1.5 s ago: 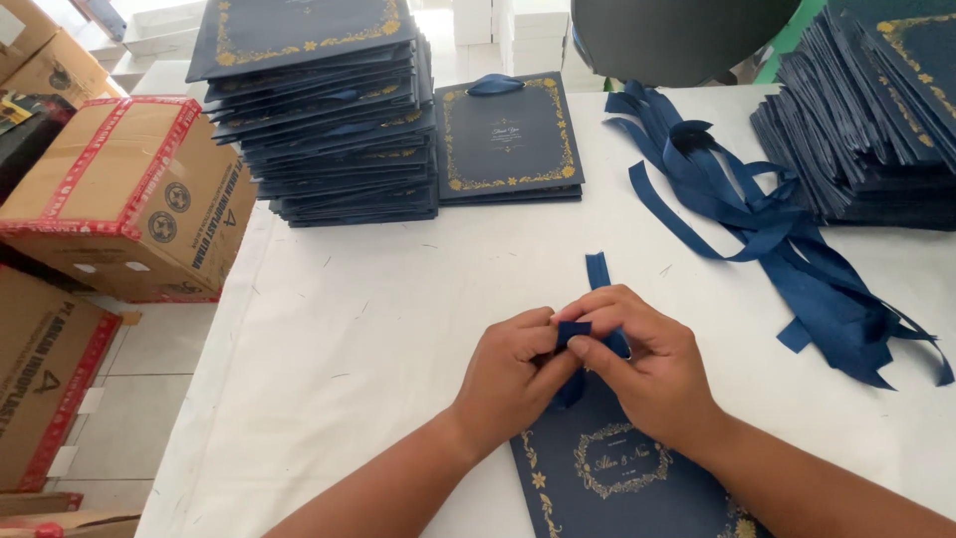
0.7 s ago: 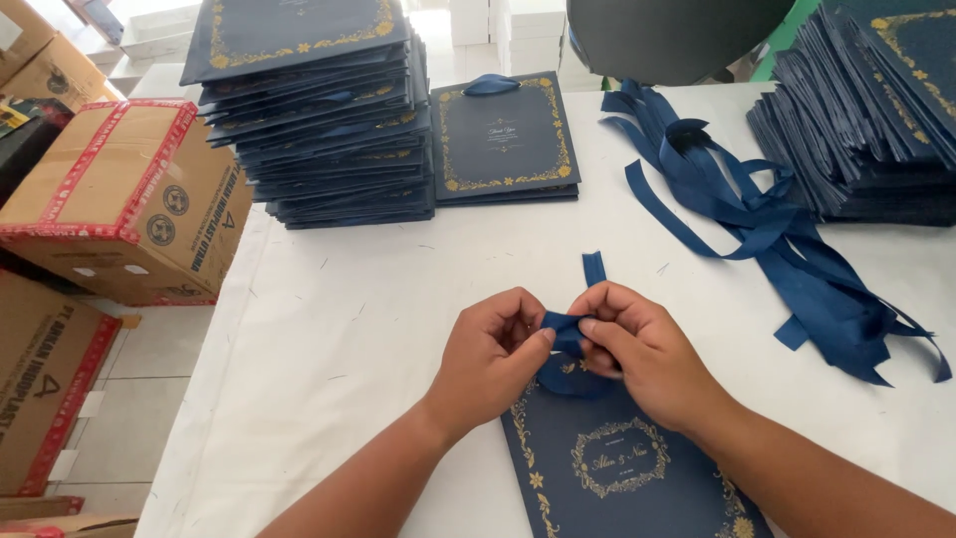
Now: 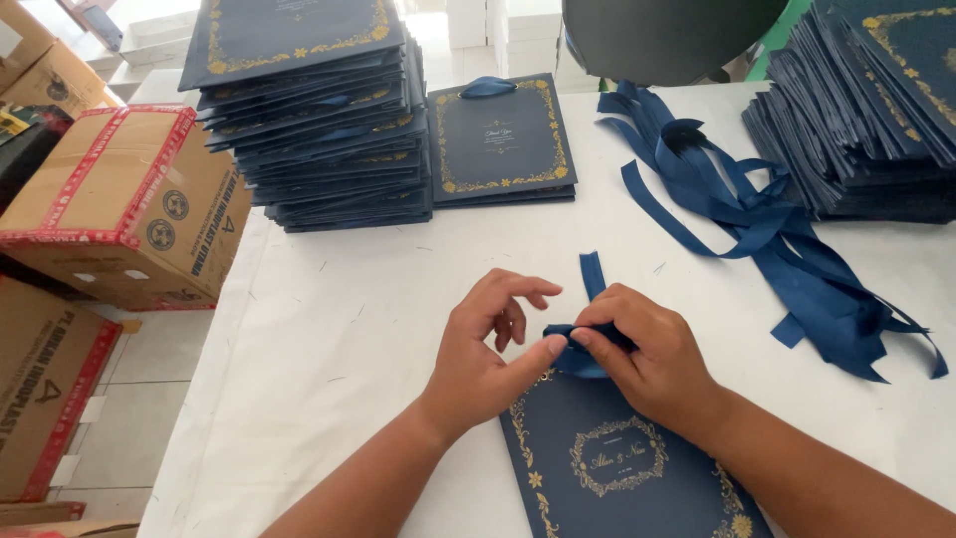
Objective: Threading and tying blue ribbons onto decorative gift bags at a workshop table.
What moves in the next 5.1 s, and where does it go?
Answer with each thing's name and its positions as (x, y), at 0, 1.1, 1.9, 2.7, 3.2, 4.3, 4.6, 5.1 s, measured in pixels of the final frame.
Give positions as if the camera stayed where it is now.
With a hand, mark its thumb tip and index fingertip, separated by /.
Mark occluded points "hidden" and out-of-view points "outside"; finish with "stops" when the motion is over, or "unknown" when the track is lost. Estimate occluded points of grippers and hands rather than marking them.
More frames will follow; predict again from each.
blue satin ribbon: (580, 344) (578, 348) (576, 348) (577, 352) (575, 351) (579, 316) stops
left hand: (564, 337)/(557, 294) (559, 326)/(563, 316) (551, 327)/(562, 319) (548, 327)/(561, 317) (553, 325)/(561, 324) (527, 372)/(523, 369) (531, 367)/(528, 365) (531, 360)/(529, 365)
right hand: (573, 325)/(570, 321) (574, 322)/(571, 321) (576, 327)/(572, 321) (569, 327)/(564, 324) (573, 324)/(568, 326) (559, 375)/(567, 383) (555, 370)/(564, 378) (545, 377)/(563, 387)

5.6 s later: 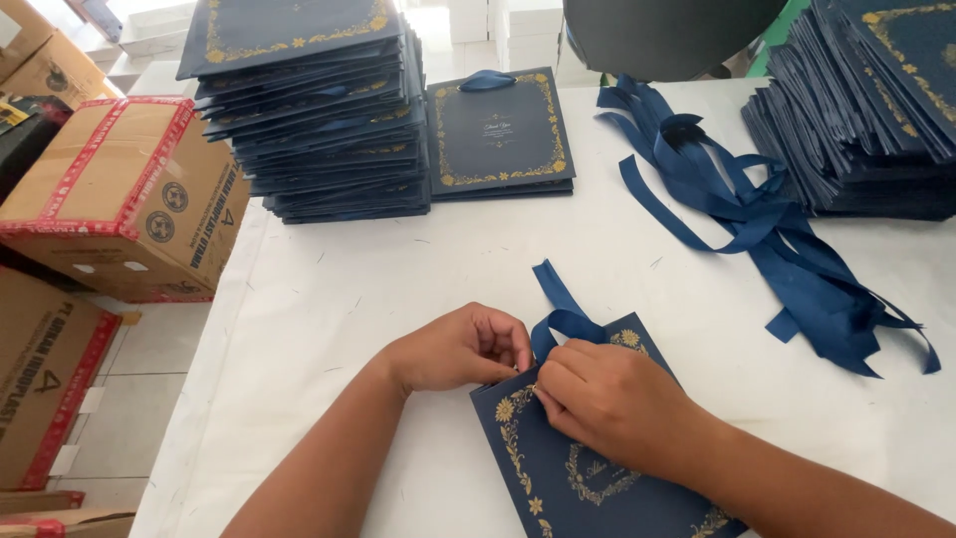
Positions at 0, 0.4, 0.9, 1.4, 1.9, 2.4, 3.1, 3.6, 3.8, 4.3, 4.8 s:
navy gift bag with gold floral print: (606, 469) (606, 467) (611, 451) (581, 428) (583, 453) (576, 467) (568, 462) (561, 457) (559, 456) (549, 428) (549, 428)
blue satin ribbon: (568, 321) (569, 322) (564, 357) (542, 332) (516, 339) (525, 341) (545, 375) (541, 366) (541, 366) (539, 363) (541, 296)
left hand: (523, 373)/(525, 376) (522, 370)/(526, 373) (526, 374)/(528, 358) (508, 315)/(508, 288) (441, 268)/(441, 246) (475, 311)/(437, 340) (480, 317)/(469, 316) (503, 314)/(467, 336) (488, 317)/(474, 328) (484, 296)/(469, 287) (505, 235)/(505, 234)
right hand: (538, 385)/(558, 399) (536, 386)/(559, 396) (654, 350)/(599, 250) (590, 282)/(573, 309) (548, 356)/(551, 352) (569, 307)/(576, 311) (564, 302)/(573, 306) (552, 319)/(578, 323) (562, 313)/(572, 323) (559, 291)/(572, 280) (534, 241)/(538, 233)

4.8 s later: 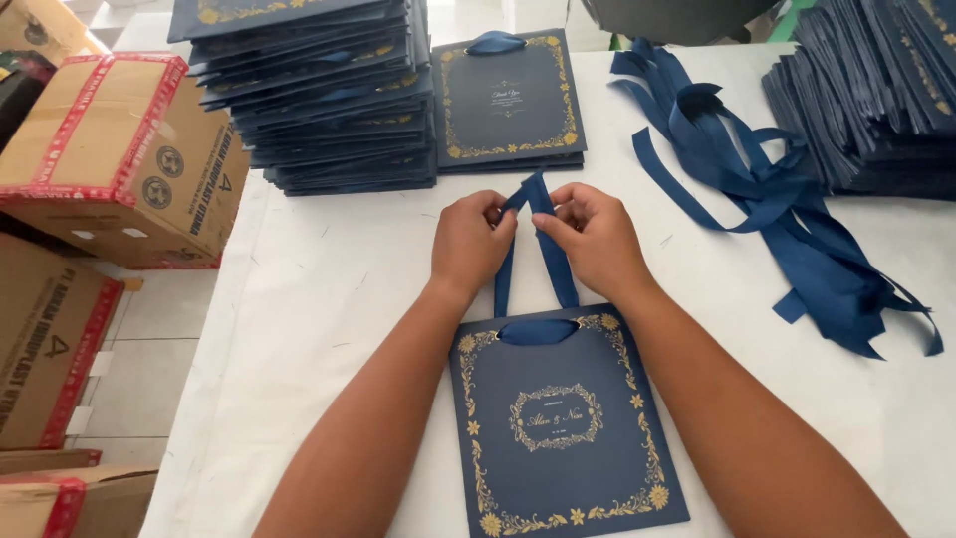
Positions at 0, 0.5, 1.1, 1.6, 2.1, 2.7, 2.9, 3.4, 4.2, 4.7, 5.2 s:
navy gift bag with gold floral print: (556, 417) (556, 417) (556, 417) (556, 417) (556, 417) (556, 417) (556, 417) (556, 417) (554, 390) (542, 375) (545, 356)
blue satin ribbon: (547, 276) (544, 263) (544, 260) (537, 266) (541, 267) (541, 274) (541, 273) (540, 271) (534, 243) (510, 235) (512, 240)
left hand: (512, 214)/(512, 213) (526, 214)/(538, 213) (538, 210)/(533, 194) (530, 202)/(525, 195) (509, 191)/(525, 187) (524, 230)/(527, 203) (528, 230)/(531, 203) (527, 213)/(534, 205) (511, 183)/(519, 197) (470, 169)/(480, 183) (496, 183)/(499, 182)
right hand: (541, 221)/(545, 213) (535, 205)/(540, 190) (569, 192)/(551, 210) (544, 204)/(531, 219) (534, 204)/(524, 215) (523, 227)/(518, 235) (521, 228)/(516, 237) (522, 223)/(516, 228) (521, 240)/(532, 205) (528, 231)/(516, 246) (520, 219)/(523, 216)

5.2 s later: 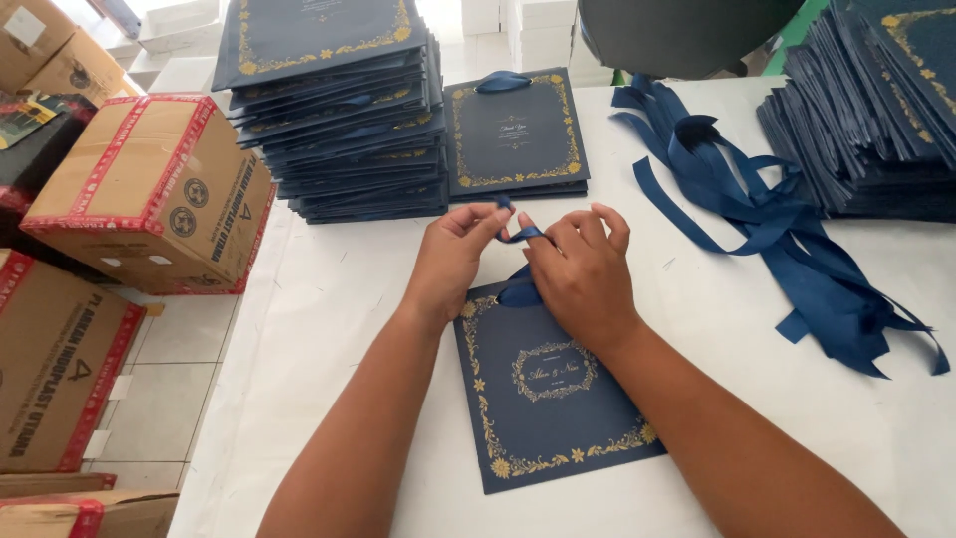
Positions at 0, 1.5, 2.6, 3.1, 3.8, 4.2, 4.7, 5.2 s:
blue satin ribbon: (521, 262) (499, 294) (506, 286) (509, 280) (514, 276) stops
left hand: (506, 209)/(508, 208) (498, 282)/(492, 219) (514, 259)/(495, 175) (515, 255)/(500, 167) (518, 252)/(503, 168) (531, 250)/(520, 177) (541, 238)/(539, 223) (539, 242)/(539, 233)
right hand: (529, 242)/(531, 239) (509, 277)/(512, 283) (524, 264)/(528, 270) (534, 261)/(529, 268) (529, 246)/(532, 264) (541, 240)/(534, 222) (544, 246)/(544, 241) (544, 249)/(541, 245)

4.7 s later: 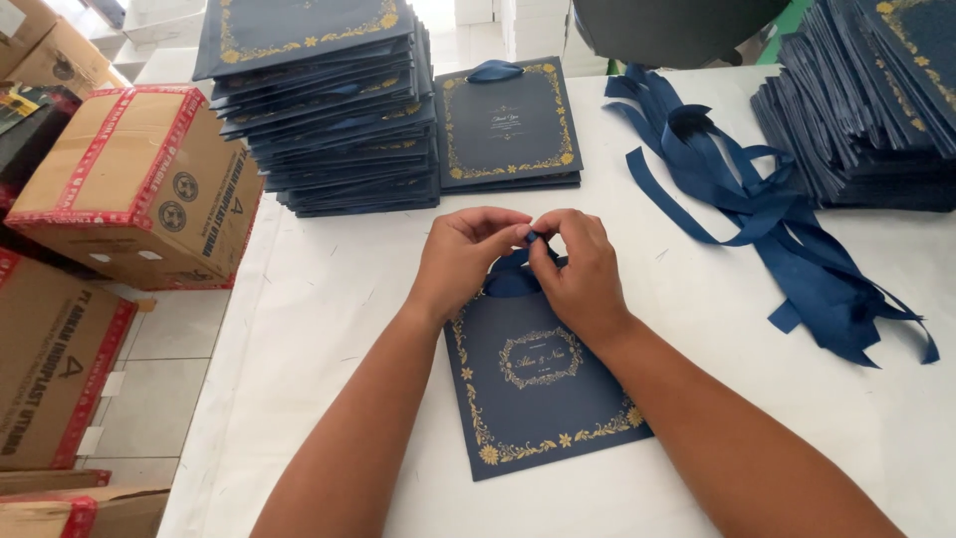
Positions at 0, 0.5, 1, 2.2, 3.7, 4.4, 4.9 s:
left hand: (533, 230)/(530, 214) (530, 234)/(530, 225) (525, 234)/(529, 230) (514, 229)/(515, 223) (512, 252)/(516, 230) (512, 246)/(516, 221) (512, 235)/(516, 230)
right hand: (535, 238)/(535, 233) (536, 241)/(532, 237) (533, 239)/(529, 237) (529, 240)/(526, 236) (521, 242)/(518, 246) stops

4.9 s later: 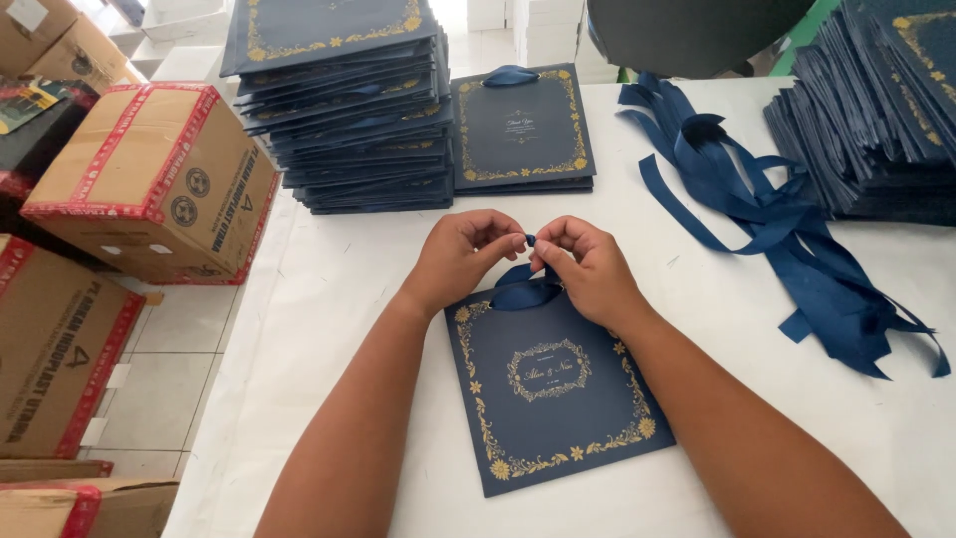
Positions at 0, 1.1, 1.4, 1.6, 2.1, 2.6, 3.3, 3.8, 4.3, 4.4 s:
navy gift bag with gold floral print: (548, 369) (548, 369) (548, 369) (548, 369) (548, 369) (548, 369) (568, 415) (614, 481) (643, 504) (642, 497)
blue satin ribbon: (523, 278) (522, 281) (524, 283) (522, 281) (523, 282) (524, 280) (625, 306) (617, 489) (614, 519) (641, 521)
left hand: (526, 238)/(531, 233) (520, 254)/(523, 236) (531, 257)/(536, 233) (532, 254)/(541, 236) (522, 256)/(524, 243) (521, 246)/(519, 225) (542, 383)/(519, 359) outside outside outside
right hand: (539, 242)/(532, 247) (534, 243)/(531, 257) (537, 243)/(534, 251) (541, 244)/(536, 251) (539, 245)/(534, 255) (540, 240)/(536, 246) (680, 239)/(679, 234) (655, 526)/(660, 487) outside/(610, 459) outside/(643, 460)

